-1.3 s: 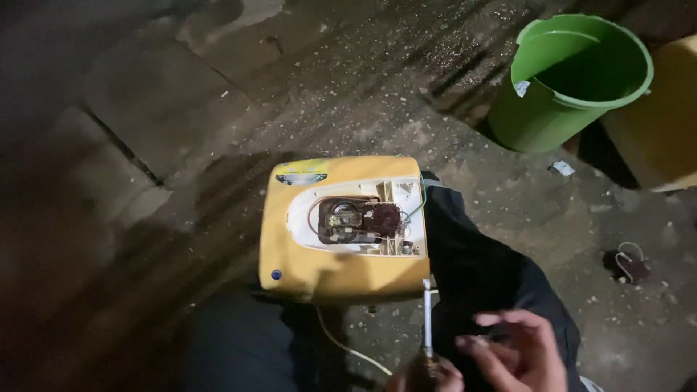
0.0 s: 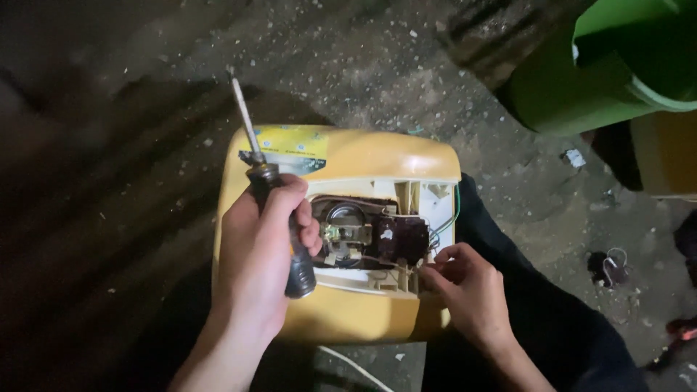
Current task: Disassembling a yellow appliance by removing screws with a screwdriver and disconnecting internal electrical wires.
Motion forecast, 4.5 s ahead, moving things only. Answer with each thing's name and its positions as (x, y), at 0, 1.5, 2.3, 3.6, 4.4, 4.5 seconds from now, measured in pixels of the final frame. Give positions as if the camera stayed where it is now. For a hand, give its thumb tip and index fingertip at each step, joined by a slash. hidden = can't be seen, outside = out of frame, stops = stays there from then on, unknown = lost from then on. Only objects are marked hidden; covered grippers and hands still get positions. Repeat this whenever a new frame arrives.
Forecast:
screwdriver with black and orange handle: (265, 183) (279, 165) (277, 170) (385, 267) (363, 224) (350, 216)
left hand: (298, 190)/(304, 185) (310, 180)/(321, 175) (309, 184)/(322, 180) (405, 275)/(411, 285) (370, 227)/(391, 218) (361, 223)/(383, 210)
right hand: (426, 275)/(437, 273) (418, 277)/(419, 273) (410, 281)/(417, 277) (430, 295)/(420, 271) (422, 275)/(418, 270) (420, 277)/(415, 270)

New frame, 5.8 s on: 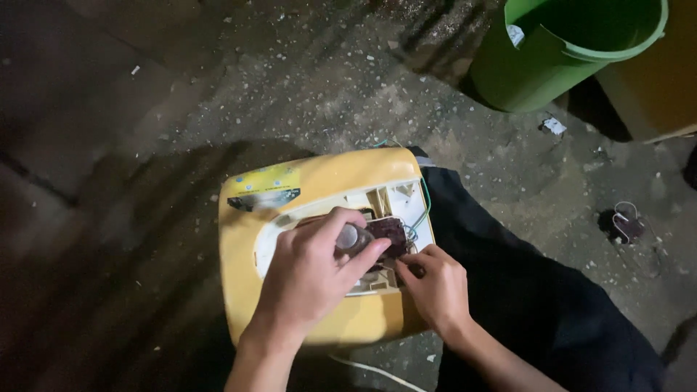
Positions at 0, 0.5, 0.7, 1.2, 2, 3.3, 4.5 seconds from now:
screwdriver with black and orange handle: (351, 240) (376, 245) (378, 244) (382, 241) (415, 273) (419, 273) (423, 266)
left hand: (377, 246)/(361, 229) (400, 254)/(384, 236) (402, 251)/(385, 235) (399, 248)/(387, 235) (441, 270)/(449, 256) (438, 292)/(451, 247) (423, 281)/(457, 241)
right hand: (402, 268)/(404, 265) (401, 266)/(406, 267) (401, 265)/(406, 266) (402, 267)/(408, 269) (412, 285)/(403, 256) (414, 269)/(417, 248) (403, 273)/(410, 251)

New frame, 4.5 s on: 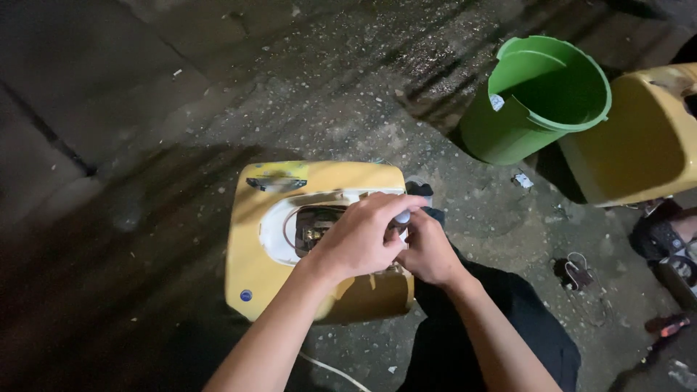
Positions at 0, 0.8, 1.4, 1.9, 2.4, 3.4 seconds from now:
left hand: (399, 234)/(425, 205) (407, 245)/(410, 211) (410, 246)/(427, 211) (408, 238)/(414, 220) (399, 242)/(413, 218) (395, 217)/(385, 209)
right hand: (384, 247)/(391, 231) (388, 254)/(385, 222) (391, 256)/(389, 243) (384, 258)/(392, 238) (389, 253)/(391, 242) (402, 268)/(406, 238)

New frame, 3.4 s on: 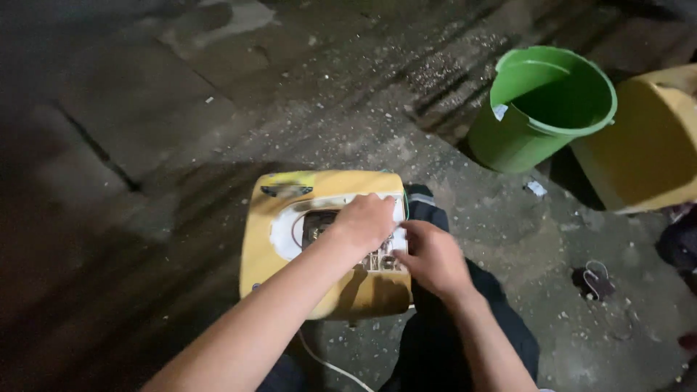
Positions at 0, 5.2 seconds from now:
right hand: (398, 260)/(402, 232) outside

